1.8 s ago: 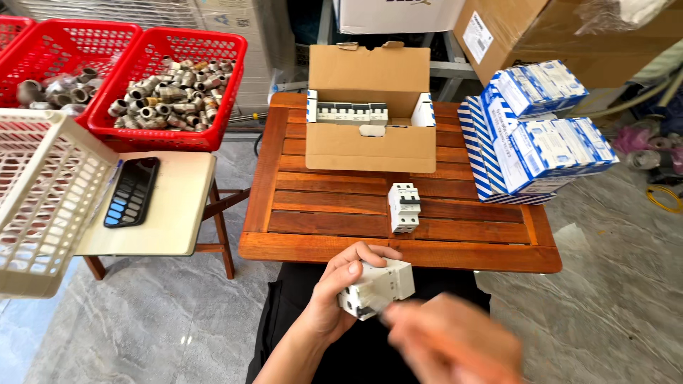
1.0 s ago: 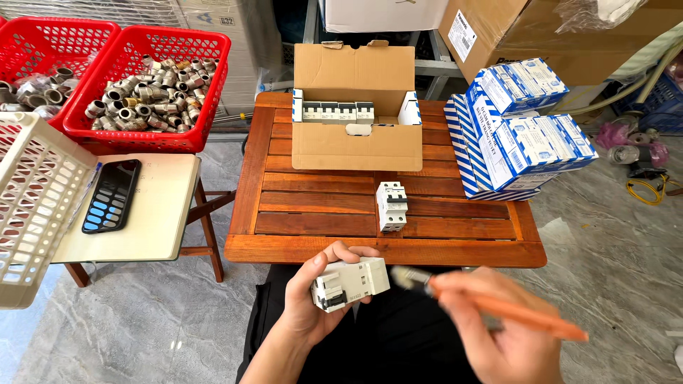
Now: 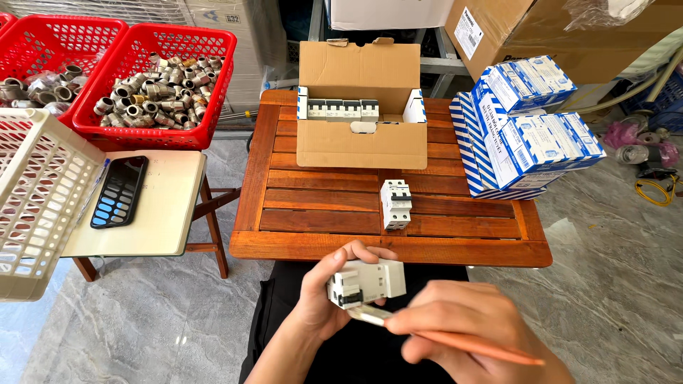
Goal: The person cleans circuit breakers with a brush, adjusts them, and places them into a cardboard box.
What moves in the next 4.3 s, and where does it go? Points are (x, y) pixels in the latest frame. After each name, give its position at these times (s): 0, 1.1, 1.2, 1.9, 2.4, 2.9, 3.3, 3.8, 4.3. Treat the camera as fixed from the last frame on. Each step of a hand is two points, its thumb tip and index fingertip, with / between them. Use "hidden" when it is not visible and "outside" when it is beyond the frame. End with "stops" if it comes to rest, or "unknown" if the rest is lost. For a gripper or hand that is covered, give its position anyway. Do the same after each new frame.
white circuit breaker: (366, 283) (360, 281) (363, 282) (369, 266) (370, 267) (370, 268) (364, 265) (375, 285) (363, 275)
orange-handled brush: (444, 337) (438, 278) (424, 283) (467, 270) (451, 297) (437, 310) (438, 315) (449, 327) (453, 330)
left hand: (344, 252)/(371, 263) (326, 255)/(364, 255) (330, 258)/(369, 256) (352, 244)/(376, 245) (356, 248)/(370, 250) (349, 246)/(367, 247) (339, 238)/(367, 243) (367, 255)/(384, 264) (348, 244)/(370, 253)
right hand: (406, 346)/(393, 319) (401, 302)/(423, 292) (377, 308)/(393, 279) (439, 279)/(439, 290) (416, 280)/(411, 276) (408, 287)/(400, 287) (406, 314)/(395, 298) (419, 328)/(402, 308) (423, 334)/(408, 314)

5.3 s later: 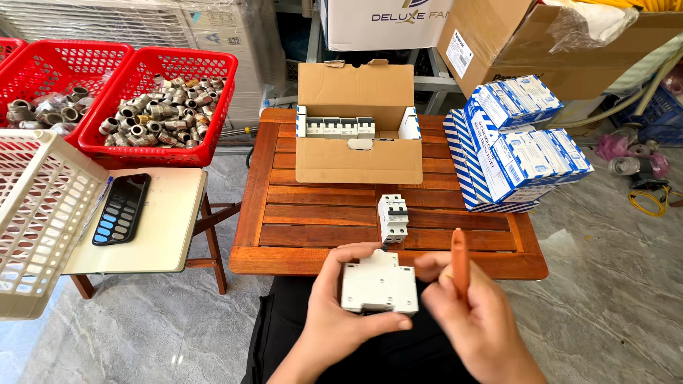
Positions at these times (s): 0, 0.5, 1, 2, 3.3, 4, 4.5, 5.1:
orange-handled brush: (460, 271) (453, 277) (425, 353) (462, 298) (467, 309) (453, 283) (477, 276) (415, 331)
left hand: (406, 321)/(372, 257) (401, 303)/(374, 240) (406, 315)/(391, 249) (408, 323)/(389, 252) (400, 317)/(379, 247) (414, 317)/(392, 252) (402, 307)/(375, 245) (387, 296)/(363, 243)
right hand: (433, 289)/(434, 285) (411, 296)/(448, 299) (401, 365)/(385, 337) (432, 300)/(418, 285) (450, 317)/(431, 309) (423, 272)/(418, 268) (449, 270)/(441, 270) (396, 314)/(387, 311)

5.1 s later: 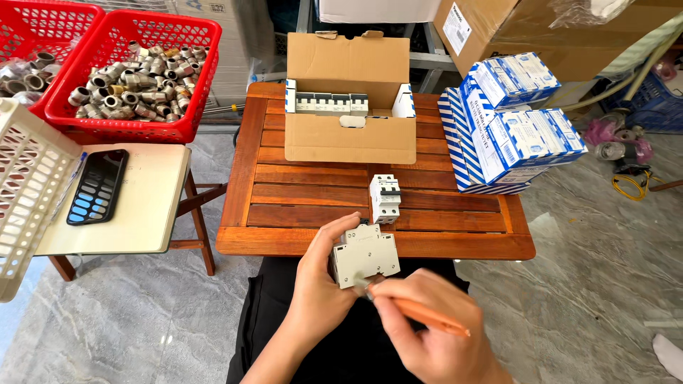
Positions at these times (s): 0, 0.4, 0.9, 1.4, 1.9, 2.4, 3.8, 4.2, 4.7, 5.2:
white circuit breaker: (365, 255) (360, 257) (390, 267) (372, 274) (372, 280) (371, 286) (365, 273) (364, 271) (357, 267) (346, 262)
orange-handled brush: (410, 308) (457, 262) (432, 284) (428, 320) (409, 338) (445, 282) (450, 289) (441, 275) (391, 332) (429, 293)
left hand: (380, 275)/(357, 221) (376, 287)/(353, 225) (378, 284)/(388, 238) (338, 232)/(391, 245) (344, 237)/(395, 252) (348, 240)/(395, 250) (340, 238)/(379, 231) (335, 238)/(374, 230) (326, 234)/(365, 226) (315, 232)/(354, 224)
right hand: (391, 292)/(381, 290) (443, 270)/(434, 280) (390, 295)/(427, 294) (410, 334)/(387, 311) (397, 333)/(378, 324) (426, 295)/(412, 289) (422, 277)/(409, 275) (411, 265)/(402, 259) (373, 317)/(360, 308) (409, 292)/(394, 286)

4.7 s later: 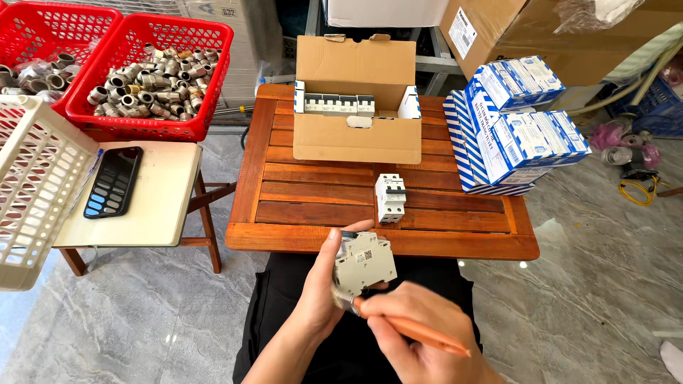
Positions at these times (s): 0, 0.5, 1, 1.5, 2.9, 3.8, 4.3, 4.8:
white circuit breaker: (364, 262) (354, 258) (375, 261) (394, 269) (398, 227) (400, 94) (393, 106) (387, 105)
orange-handled brush: (399, 322) (435, 287) (468, 276) (462, 263) (453, 227) (416, 73) (393, 84) (447, 105)
left hand: (334, 229)/(373, 222) (324, 228)/(361, 221) (365, 254)/(360, 248) (413, 285)/(387, 259) (402, 247)/(385, 193) (324, 203)/(329, 193) (327, 203)/(333, 193) (341, 216)/(338, 201)
right hand: (382, 307)/(369, 299) (416, 285)/(402, 280) (428, 289)/(462, 293) (416, 278)/(452, 280) (408, 262)/(437, 230) (402, 104)/(418, 87) (386, 120)/(388, 104) (419, 124)/(446, 133)

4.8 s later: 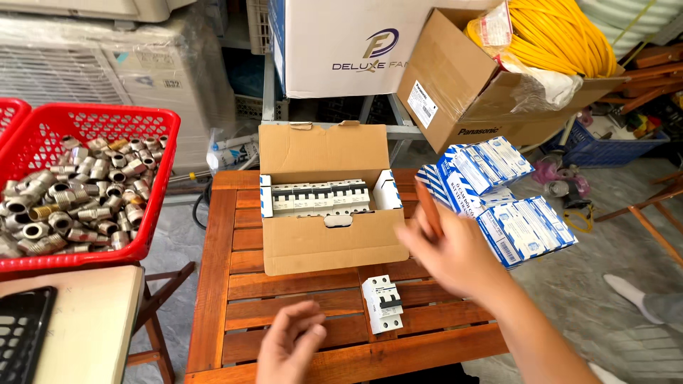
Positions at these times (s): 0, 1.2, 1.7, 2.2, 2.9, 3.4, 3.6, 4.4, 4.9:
white circuit breaker: (382, 304) (407, 368) outside outside outside outside outside outside outside
orange-handled brush: (430, 211) (453, 376) outside outside outside outside outside outside outside
left hand: (321, 328)/(315, 307) outside/(391, 331) outside/(395, 370) outside/(390, 361) outside/(393, 373) outside/(390, 376) outside/(388, 372) outside/(382, 375) outside
right hand: (401, 231)/(434, 242) outside outside outside outside outside outside outside outside

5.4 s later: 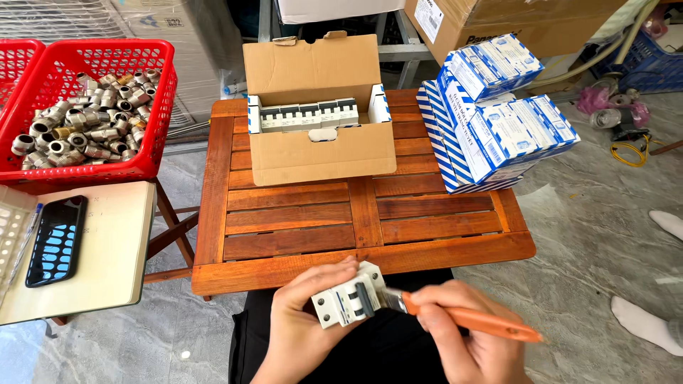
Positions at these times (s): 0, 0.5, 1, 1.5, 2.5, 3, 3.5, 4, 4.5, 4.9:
white circuit breaker: (349, 297) (356, 299) (356, 280) (353, 279) (347, 279) (345, 278) (343, 277) (349, 280) (343, 277) (341, 276)
orange-handled brush: (459, 316) (461, 307) (433, 336) (386, 358) (371, 363) (426, 310) (383, 358) (386, 353) (430, 317) (413, 344)
left hand: (371, 310)/(356, 272) (377, 313)/(363, 277) (354, 291)/(361, 261) (345, 293)/(355, 256) (350, 296)/(351, 255) (343, 288)/(350, 256) (351, 291)/(344, 253) (352, 291)/(351, 259) (345, 288)/(347, 253) (354, 286)/(344, 252)
right hand: (432, 302)/(419, 297) (433, 297)/(423, 293) (401, 314)/(390, 309) (369, 342)/(363, 329) (367, 354)/(355, 347) (398, 300)/(388, 296) (373, 349)/(369, 332) (366, 332)/(361, 317) (393, 315)/(384, 303) (386, 328)/(381, 317)

